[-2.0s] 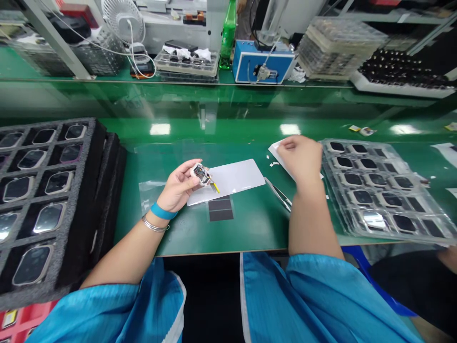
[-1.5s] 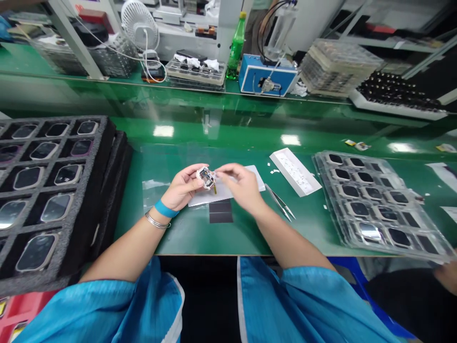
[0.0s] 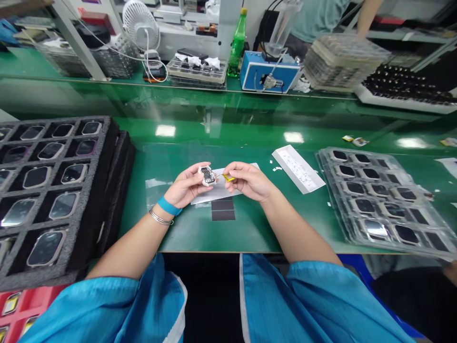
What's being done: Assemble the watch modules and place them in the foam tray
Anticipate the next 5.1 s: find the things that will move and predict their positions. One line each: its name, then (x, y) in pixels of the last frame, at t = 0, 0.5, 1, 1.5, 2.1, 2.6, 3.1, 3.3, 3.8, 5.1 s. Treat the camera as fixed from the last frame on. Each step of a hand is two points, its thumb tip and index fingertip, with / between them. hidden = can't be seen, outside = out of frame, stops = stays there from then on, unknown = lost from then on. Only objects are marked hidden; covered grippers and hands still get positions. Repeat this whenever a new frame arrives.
white watch module with yellow battery: (208, 175) (216, 185) (190, 170) (191, 171) (193, 170) (194, 172) (199, 178) (199, 178) (198, 179) (200, 172)
left hand: (206, 175)/(207, 164) (215, 185)/(220, 173) (192, 166)/(193, 162) (192, 166)/(192, 161) (193, 165)/(193, 161) (196, 166)/(196, 161) (205, 172)/(206, 169) (206, 172)/(206, 169) (205, 173)/(205, 168) (204, 172)/(204, 160)
right hand: (230, 173)/(225, 172) (217, 174)/(214, 172) (214, 164)/(212, 164) (207, 175)/(204, 177) (205, 174)/(204, 177) (208, 169)/(210, 171) (201, 179)/(208, 173) (202, 180)/(207, 175) (203, 177)/(205, 164) (205, 173)/(201, 168)

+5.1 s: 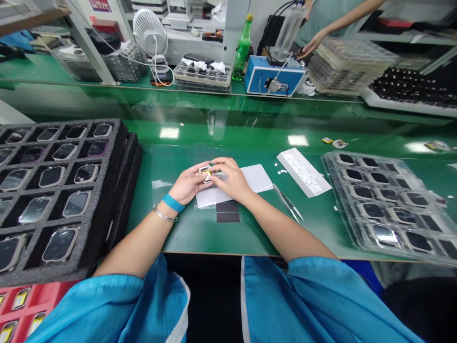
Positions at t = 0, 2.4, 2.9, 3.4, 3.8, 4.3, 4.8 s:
white watch module with yellow battery: (339, 144) (339, 144) (317, 134) (274, 150) (166, 191) (212, 185) (214, 182)
right hand: (210, 176)/(207, 171) (282, 130)/(282, 125) (308, 144)/(316, 140) unknown

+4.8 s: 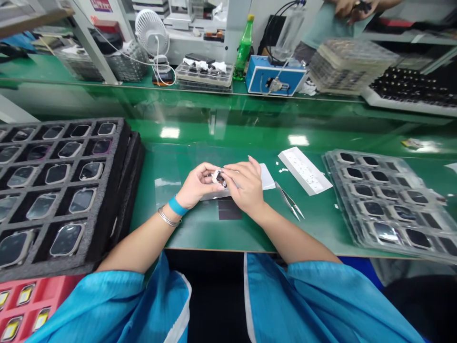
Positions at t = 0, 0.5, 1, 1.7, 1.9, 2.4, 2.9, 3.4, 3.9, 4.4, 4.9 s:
white watch module with yellow battery: (218, 177) (218, 173) (218, 173) (214, 169) (212, 168) (217, 177) (214, 184) (192, 169) (193, 171) (203, 178) (202, 177)
left hand: (226, 190)/(217, 172) (222, 185)/(216, 166) (223, 186)/(213, 167) (213, 173)/(212, 160) (209, 170)/(210, 157) (217, 177)/(221, 167) (220, 179)/(220, 175) (198, 163)/(197, 161) (200, 163)/(199, 161) (212, 170)/(210, 166) (209, 170)/(207, 168)
right hand: (223, 174)/(220, 174) (226, 172)/(221, 170) (222, 178)/(218, 182) (264, 162)/(263, 155) (216, 188)/(211, 174) (230, 173)/(229, 162) (219, 174)/(215, 167) (212, 174)/(209, 175) (211, 172)/(213, 174) (207, 174)/(216, 168) (207, 173)/(214, 169)

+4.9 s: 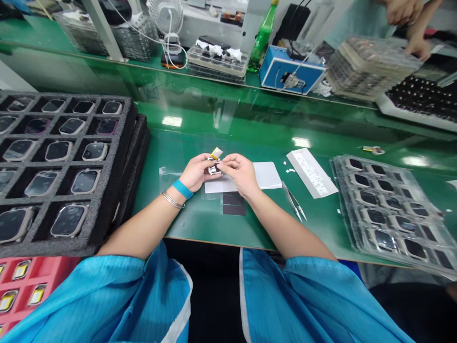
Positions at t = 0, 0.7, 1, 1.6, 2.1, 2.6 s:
white watch module with yellow battery: (214, 169) (214, 170) (219, 169) (214, 164) (217, 165) (115, 230)
left hand: (218, 162)/(215, 160) (219, 164)/(218, 160) (222, 170)/(222, 162) (216, 162)/(219, 156) (224, 166)/(224, 159) (96, 227)/(139, 188)
right hand: (216, 165)/(223, 162) (219, 164)/(223, 154) (223, 159)/(225, 159) (218, 168)/(215, 168) (214, 171)/(213, 153) (219, 164)/(216, 156)

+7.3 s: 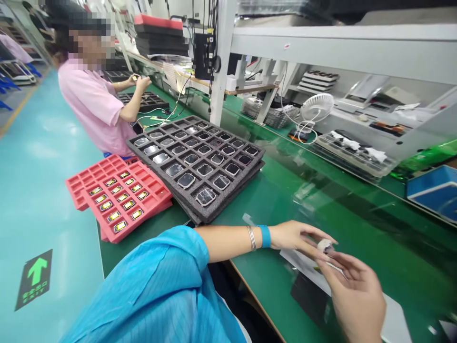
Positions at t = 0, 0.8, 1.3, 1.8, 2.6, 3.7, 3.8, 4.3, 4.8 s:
white watch module with yellow battery: (326, 247) (318, 245) (316, 237) (318, 241) (316, 241) (329, 249) (330, 251) stops
left hand: (335, 260)/(340, 242) (324, 270)/(325, 244) (325, 254)/(324, 237) (326, 258)/(325, 241) (324, 253)/(320, 236) (339, 262)/(329, 240) (338, 264)/(330, 242) (338, 265)/(330, 243) (336, 260)/(334, 245)
right hand: (321, 258)/(335, 253) (319, 257)/(316, 257) unknown

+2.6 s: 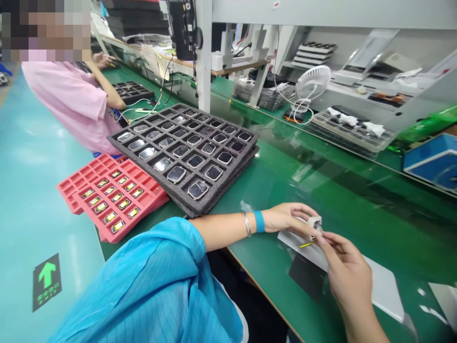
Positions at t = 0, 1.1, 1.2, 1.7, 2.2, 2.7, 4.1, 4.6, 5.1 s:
white watch module with yellow battery: (315, 225) (328, 233) (329, 234) (328, 235) (331, 237) (313, 238) (308, 231) stops
left hand: (323, 237)/(318, 220) (338, 246)/(328, 224) (337, 247)/(328, 225) (337, 248)/(329, 226) (335, 243)/(333, 228) (325, 239)/(321, 232) (318, 229)/(313, 223) (318, 230)/(314, 226) (314, 229)/(313, 224)
right hand: (318, 236)/(321, 234) (342, 243)/(333, 234) (345, 243)/(336, 237) (342, 239)/(337, 235) (365, 254)/(359, 239) (327, 232)/(329, 218) (317, 233)/(323, 237) (311, 232)/(319, 236) (315, 228)/(326, 221)

